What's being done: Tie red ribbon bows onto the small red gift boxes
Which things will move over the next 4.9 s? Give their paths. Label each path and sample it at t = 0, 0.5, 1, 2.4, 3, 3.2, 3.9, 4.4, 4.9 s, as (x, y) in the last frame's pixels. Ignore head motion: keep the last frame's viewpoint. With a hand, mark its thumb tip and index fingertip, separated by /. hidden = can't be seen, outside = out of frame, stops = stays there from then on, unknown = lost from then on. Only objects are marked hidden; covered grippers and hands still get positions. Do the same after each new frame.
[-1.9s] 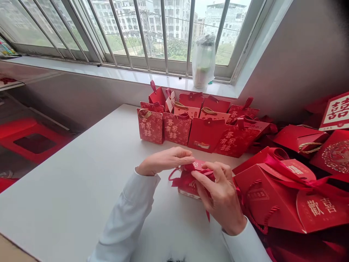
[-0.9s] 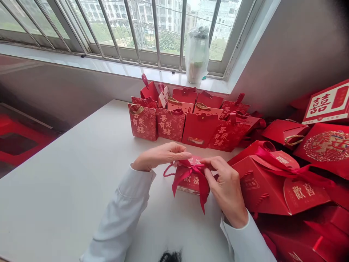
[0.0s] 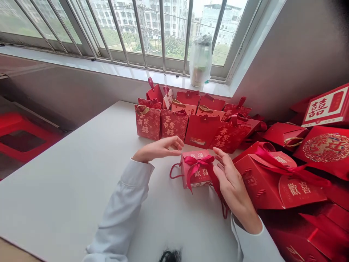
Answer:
small red gift box with ribbon bow: (197, 170) (186, 165) (184, 165) (181, 163) (182, 163) (184, 163) (181, 159) (183, 164) (188, 156)
left hand: (185, 155)/(185, 150) (177, 158)/(179, 154) (175, 161)/(180, 153) (180, 145)/(173, 150) (173, 149)/(171, 144) (187, 173)/(189, 141) (182, 164)/(177, 122) (187, 179)/(187, 135) (197, 163)/(200, 126)
right hand: (216, 165)/(213, 149) (209, 170)/(210, 147) (201, 172)/(202, 154) (198, 167)/(196, 154) (212, 161)/(202, 155) (211, 162)/(201, 156) (191, 173)/(196, 153) (185, 175)/(192, 157) (189, 175)/(202, 158)

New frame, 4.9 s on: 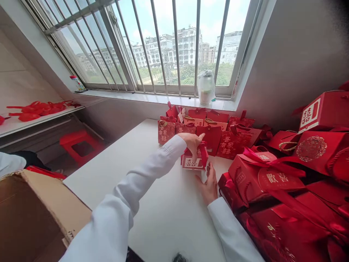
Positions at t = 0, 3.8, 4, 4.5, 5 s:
small red gift box with ribbon and rope handles: (262, 179) (199, 150) (190, 160) (195, 168) (195, 173)
left hand: (200, 161)/(205, 134) (199, 153)/(198, 121) (195, 164)/(189, 132) (188, 146)/(188, 154) (193, 159)/(186, 160)
right hand: (196, 173)/(208, 161) (204, 174)/(202, 167) (205, 172)/(210, 164) (209, 172)/(211, 160) (202, 172)/(207, 157)

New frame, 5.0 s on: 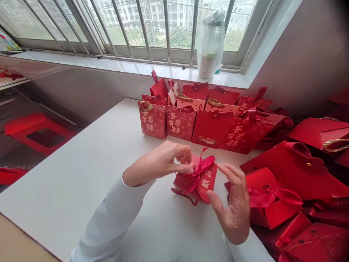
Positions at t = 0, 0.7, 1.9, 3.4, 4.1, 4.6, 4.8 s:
small red gift box with ribbon and rope handles: (196, 180) (195, 182) (197, 189) (198, 194) (195, 191) stops
left hand: (197, 167)/(185, 169) (200, 166)/(187, 170) (203, 145)/(205, 143) (188, 178)/(177, 180) (194, 182)/(179, 179) (190, 179)/(188, 181) (188, 173)/(193, 182)
right hand: (211, 187)/(219, 165) (208, 198)/(199, 201) (194, 260)/(174, 252) (254, 260)/(242, 230) (216, 186)/(212, 194) (208, 189)/(213, 194) (209, 192)/(212, 203)

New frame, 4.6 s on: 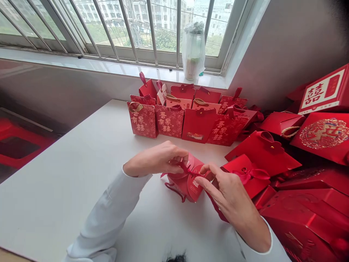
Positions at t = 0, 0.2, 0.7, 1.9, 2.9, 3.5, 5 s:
left hand: (181, 169)/(180, 171) (179, 164)/(183, 171) (175, 165)/(181, 175) (176, 179)/(172, 177) (185, 176)/(171, 173) (181, 167)/(172, 168) (175, 160)/(178, 164)
right hand: (197, 176)/(201, 180) (198, 178)/(201, 187) (212, 180)/(206, 185) (204, 175)/(204, 183) (199, 172)/(197, 161) (200, 161)/(198, 150) (200, 162)/(197, 153)

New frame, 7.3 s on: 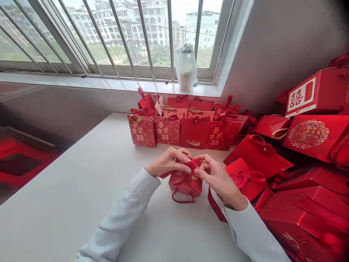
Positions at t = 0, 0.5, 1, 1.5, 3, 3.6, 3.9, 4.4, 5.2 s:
left hand: (193, 173)/(196, 169) (191, 177)/(194, 174) (180, 175)/(174, 179) (176, 185)/(169, 188) (193, 168)/(191, 163) (193, 161)/(189, 161) (195, 161)/(189, 163) (195, 160)/(188, 156) (189, 158)/(190, 156)
right hand: (195, 169)/(193, 162) (195, 167)/(193, 161) (196, 168)/(193, 163) (196, 169)/(194, 164) (196, 158)/(183, 151) (204, 190)/(199, 198) (197, 166)/(195, 169) (196, 166)/(190, 165) (192, 167)/(186, 162)

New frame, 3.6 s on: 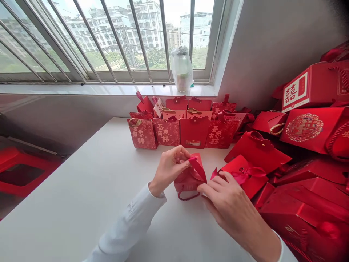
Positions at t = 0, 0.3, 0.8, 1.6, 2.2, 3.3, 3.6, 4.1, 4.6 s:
left hand: (194, 161)/(191, 161) (196, 161)/(191, 163) (196, 159)/(189, 156) (190, 158)/(190, 155) (194, 162)/(191, 153) (195, 159)/(192, 162) (194, 159)/(192, 158) (192, 164)/(193, 159) (188, 159)/(187, 156)
right hand: (206, 189)/(201, 196) (198, 165)/(196, 168) (198, 166)/(191, 165) (193, 167)/(187, 161) (197, 162)/(194, 154) (197, 165)/(196, 152) (194, 164)/(192, 150) (191, 163)/(186, 157) (192, 164)/(189, 167)

